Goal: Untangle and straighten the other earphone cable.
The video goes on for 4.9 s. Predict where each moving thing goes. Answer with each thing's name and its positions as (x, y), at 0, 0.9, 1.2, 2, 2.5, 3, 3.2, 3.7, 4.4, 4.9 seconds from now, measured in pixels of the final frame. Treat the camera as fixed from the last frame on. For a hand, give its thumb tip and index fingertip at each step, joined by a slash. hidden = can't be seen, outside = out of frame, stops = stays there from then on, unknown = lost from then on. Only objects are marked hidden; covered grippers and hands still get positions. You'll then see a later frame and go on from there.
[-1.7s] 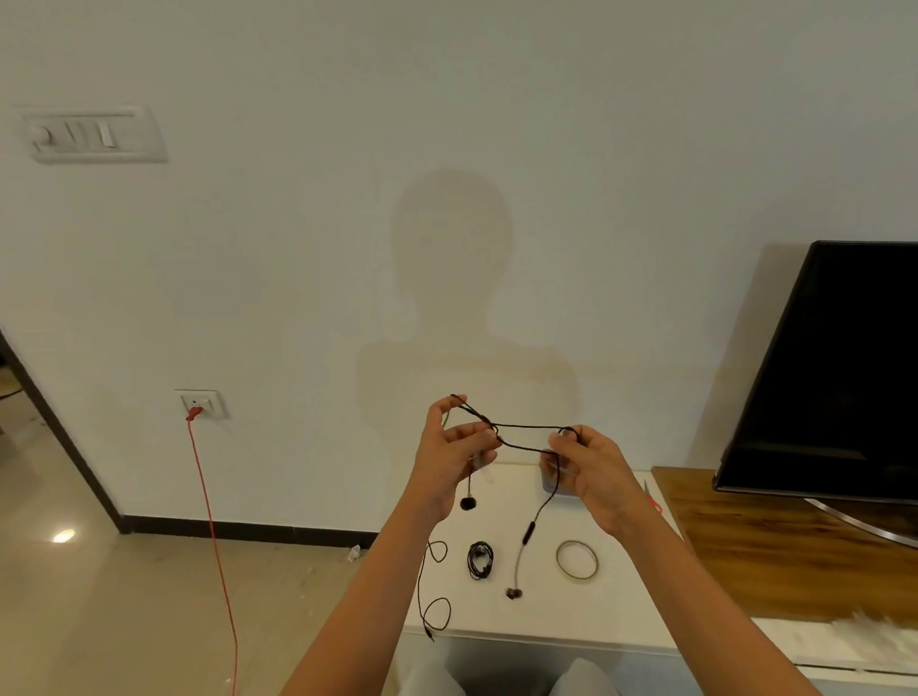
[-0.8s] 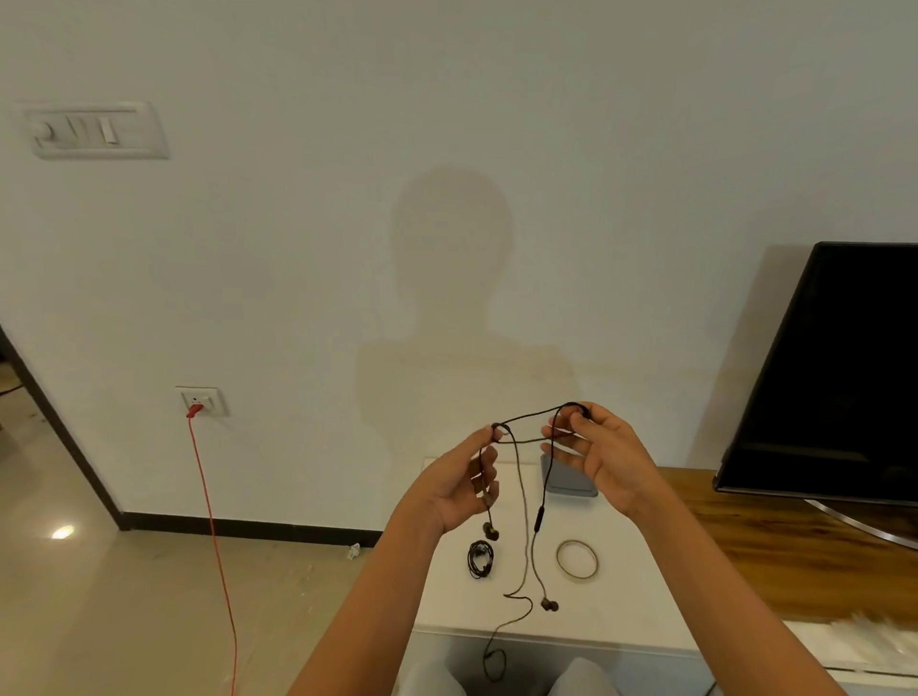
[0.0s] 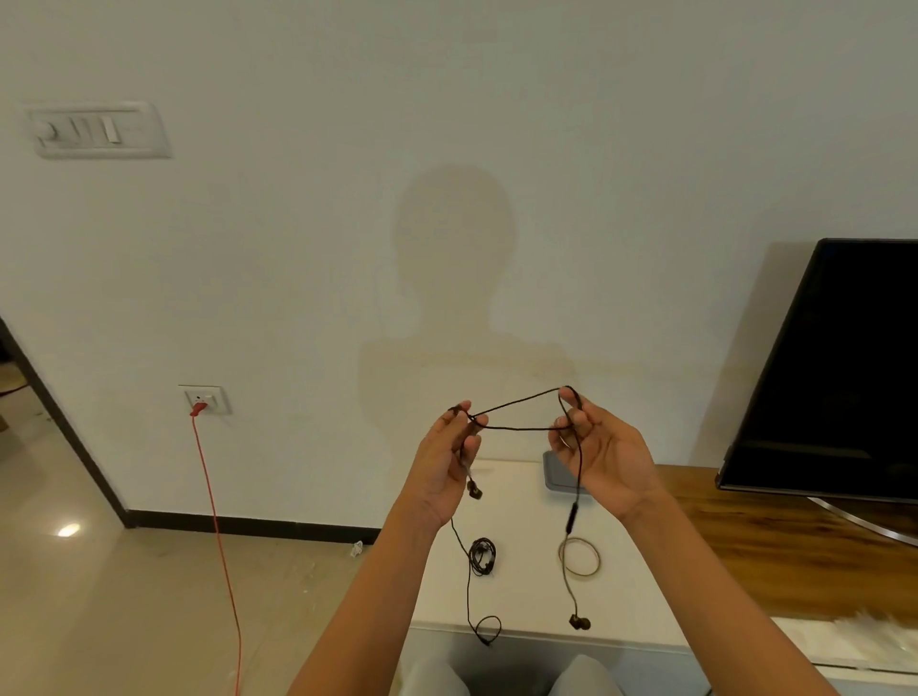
black wired earphones: (508, 428) (518, 499) (518, 498) (516, 522) (555, 502) (542, 495) (552, 496) (549, 430) (590, 410) (552, 535)
left hand: (467, 414)/(475, 410) (449, 398)/(468, 392) (503, 401)/(525, 405) (478, 410)/(495, 410) (377, 400)/(394, 405) (512, 437)/(520, 433) (513, 441)/(521, 463) (400, 405)/(412, 425) (373, 561)/(382, 569) (513, 453)/(521, 458)
right hand: (579, 406)/(560, 395) (578, 473)/(589, 472) (510, 447)/(505, 436) (484, 440)/(481, 439) (566, 450)/(558, 453) (532, 431)/(525, 436) (537, 414)/(530, 420) (590, 443)/(580, 444) (627, 391)/(618, 387) (509, 441)/(508, 452)

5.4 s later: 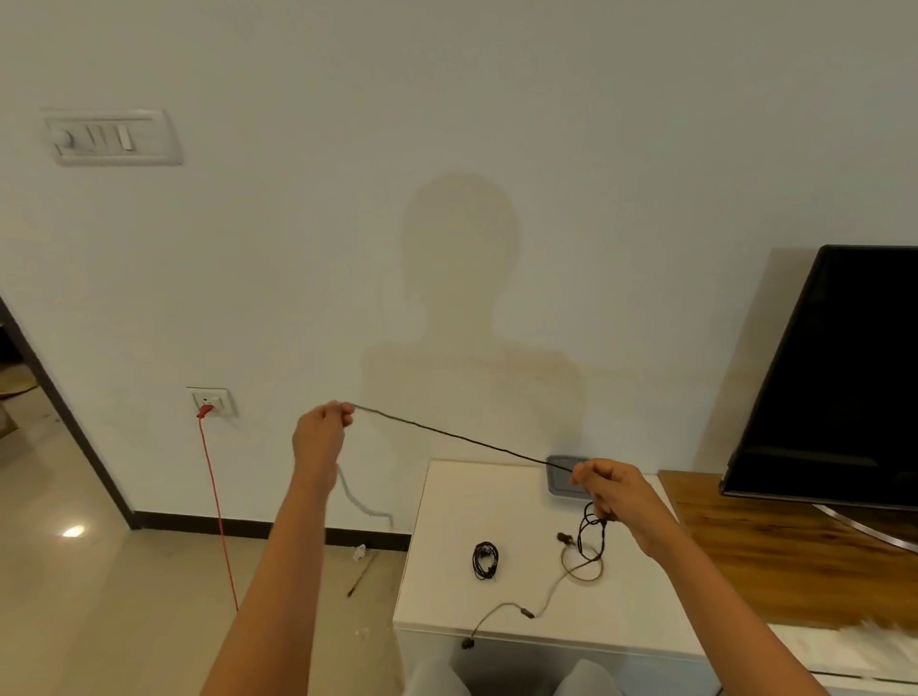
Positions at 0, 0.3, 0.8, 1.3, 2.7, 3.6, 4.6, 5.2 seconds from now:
black wired earphones: (509, 452) (513, 460) (505, 444) (515, 465) (511, 453) (494, 447) (493, 459) (492, 475)
left hand: (331, 409)/(354, 415) (484, 443)/(471, 435) (427, 405)/(439, 427) (435, 435)/(433, 414) (473, 427)/(481, 438) (507, 466)/(478, 447) (473, 485)/(476, 481) (461, 504)/(472, 476)
right hand: (577, 465)/(569, 480) (520, 455)/(515, 466) (549, 466)/(546, 479) (536, 469)/(535, 470) (542, 462)/(535, 459) (523, 456)/(518, 463) (560, 435)/(561, 442) (531, 428)/(527, 433)

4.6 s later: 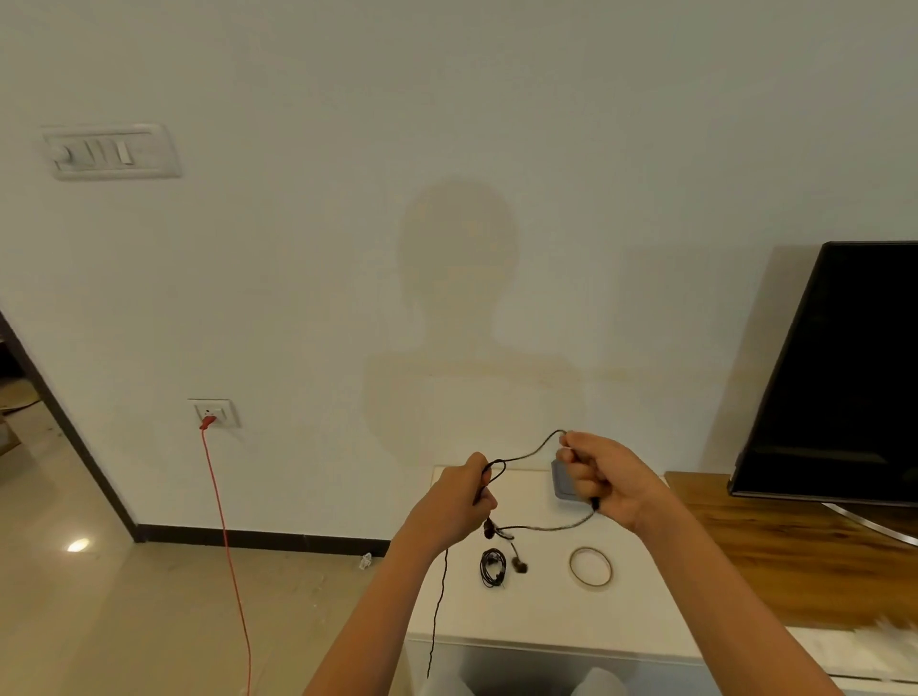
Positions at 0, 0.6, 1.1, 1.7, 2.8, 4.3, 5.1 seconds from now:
left hand: (480, 493)/(483, 490) (468, 513)/(478, 484) (492, 499)/(478, 486) (503, 518)/(488, 490) (510, 505)/(497, 497) (516, 501)/(493, 485) (527, 499)/(496, 486)
right hand: (567, 441)/(568, 448) (538, 435)/(534, 440) (514, 507)/(515, 514) (528, 489)/(533, 504) (518, 485)/(531, 513) (523, 499)/(516, 502) (529, 499)/(519, 496)

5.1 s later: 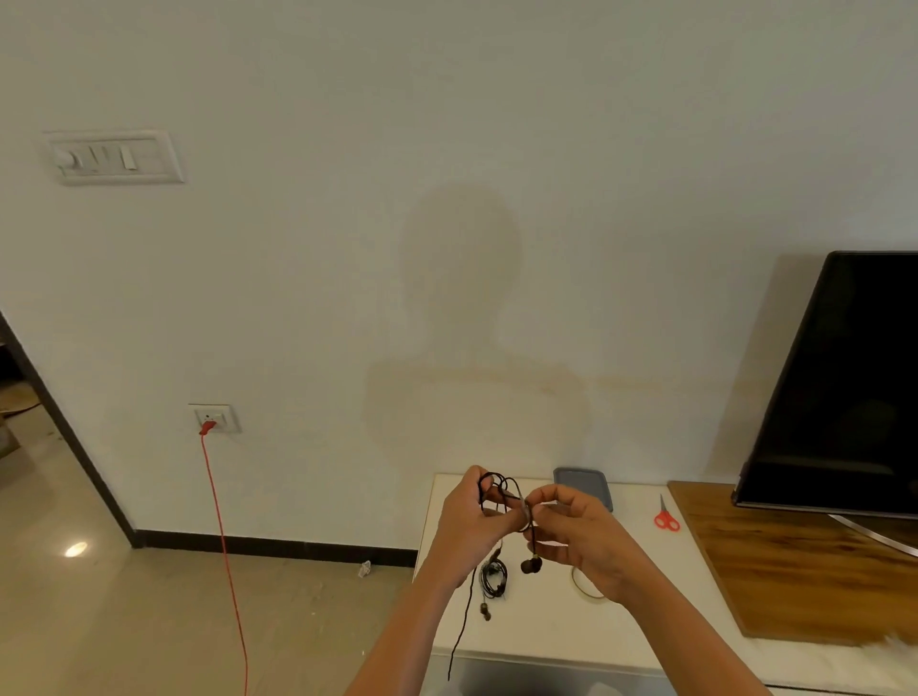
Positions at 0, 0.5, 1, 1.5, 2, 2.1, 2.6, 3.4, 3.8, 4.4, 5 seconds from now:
black wired earphones: (502, 488) (501, 490) (508, 490) (506, 499) (514, 507) (512, 506) (514, 506) (505, 504) (506, 506) (503, 502) (506, 510)
left hand: (529, 511)/(498, 498) (525, 512)/(500, 497) (536, 524)/(508, 496) (512, 531)/(500, 503) (524, 559)/(515, 513) (522, 554)/(513, 509) (520, 546)/(504, 511) (545, 553)/(512, 509) (542, 555)/(512, 507) (513, 513)/(496, 508) (509, 523)/(486, 515)
right hand: (531, 511)/(521, 508) (536, 513)/(530, 508) (526, 512)/(528, 502) (539, 496)/(535, 501) (543, 489)/(534, 496) (539, 497)/(534, 501) (556, 494)/(544, 501) (532, 515)/(528, 509) (520, 521)/(520, 515) (537, 485)/(520, 509) (537, 514)/(537, 514)

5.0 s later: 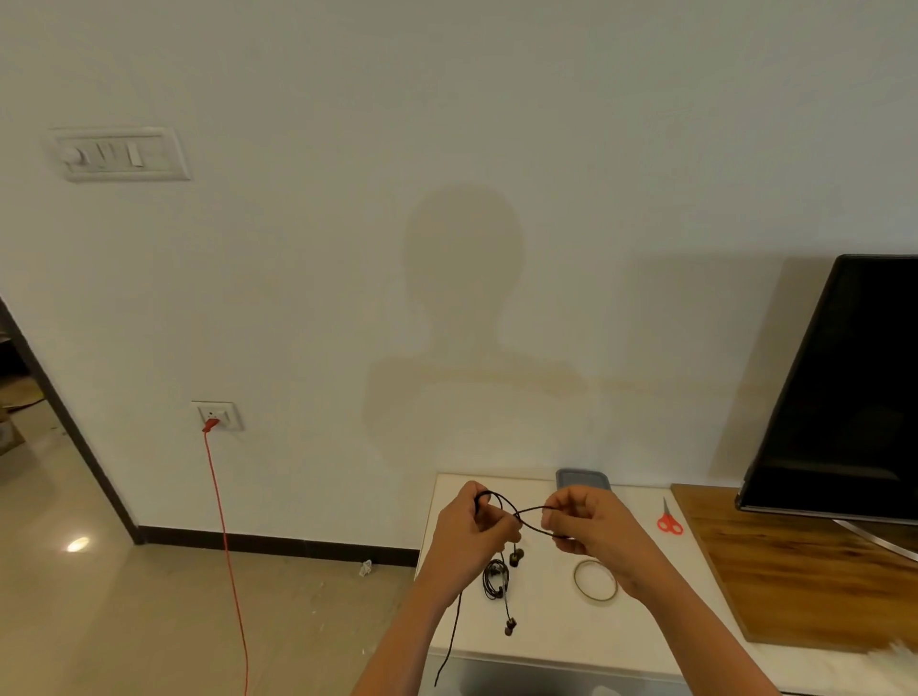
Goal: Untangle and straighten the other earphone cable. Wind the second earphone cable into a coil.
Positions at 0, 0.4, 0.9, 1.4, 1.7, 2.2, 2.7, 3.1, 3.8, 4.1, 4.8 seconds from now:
black wired earphones: (511, 511) (515, 517) (514, 513) (494, 500) (482, 498) (520, 482) (529, 509) (532, 430) (521, 483) (542, 420) (542, 498)
left hand: (514, 525)/(490, 516) (529, 549)/(504, 522) (543, 555)/(514, 523) (482, 472)/(486, 497) (486, 458)/(492, 483) (515, 467)/(498, 483) (506, 461)/(508, 495) (467, 436)/(461, 477) (509, 416)/(507, 459) (496, 421)/(496, 464) (516, 416)/(517, 459)
right hand: (542, 516)/(542, 516) (528, 508)/(526, 503) (528, 522)/(530, 522) (544, 545)/(541, 535) (572, 577)/(562, 570) (529, 489)/(522, 506) (507, 476)/(495, 480) (624, 424)/(607, 420) (518, 446)/(506, 452) (587, 420)/(573, 420) (523, 444)/(515, 451)

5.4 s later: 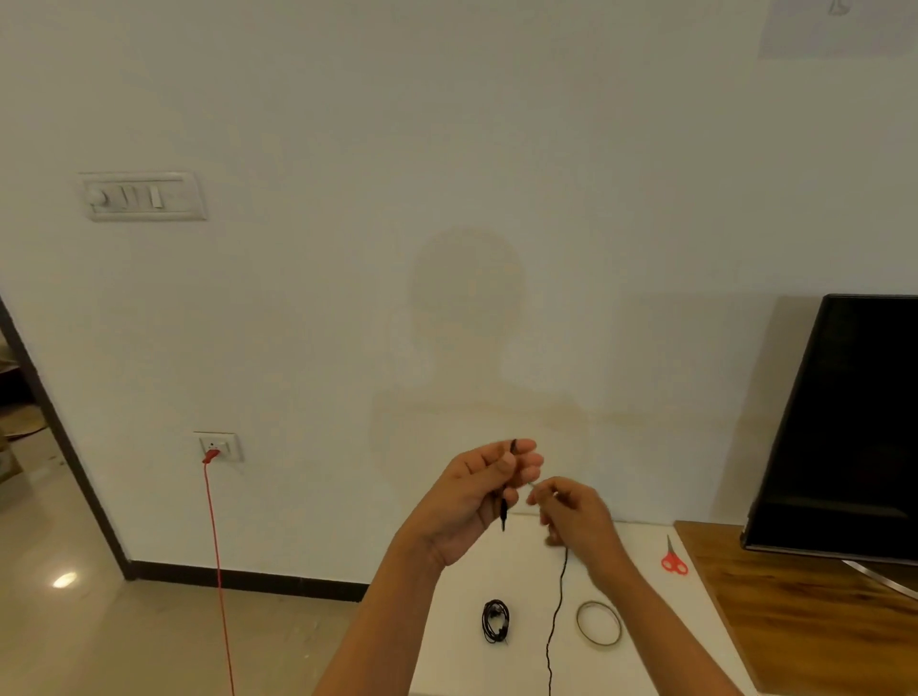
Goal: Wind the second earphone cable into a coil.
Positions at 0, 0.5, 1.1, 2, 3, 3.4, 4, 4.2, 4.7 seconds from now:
black wired earphones: (562, 567) (507, 510) (507, 476) (500, 467) (490, 485) (514, 500) (507, 484) (510, 506) (506, 532)
left hand: (513, 454)/(532, 449) (512, 469)/(529, 490) (499, 440)/(518, 449) (491, 432)/(512, 440) (493, 454)/(511, 471) (508, 471)/(529, 490) (513, 464)/(528, 487) (520, 482)/(527, 509) (514, 490)/(526, 515)
right hand: (537, 498)/(526, 513) (523, 508)/(524, 536) (517, 521)/(512, 549) (509, 514)/(512, 559) (499, 498)/(505, 543) (529, 440)/(524, 463) (519, 505)/(511, 519) (523, 490)/(524, 497) (529, 498)/(526, 508)

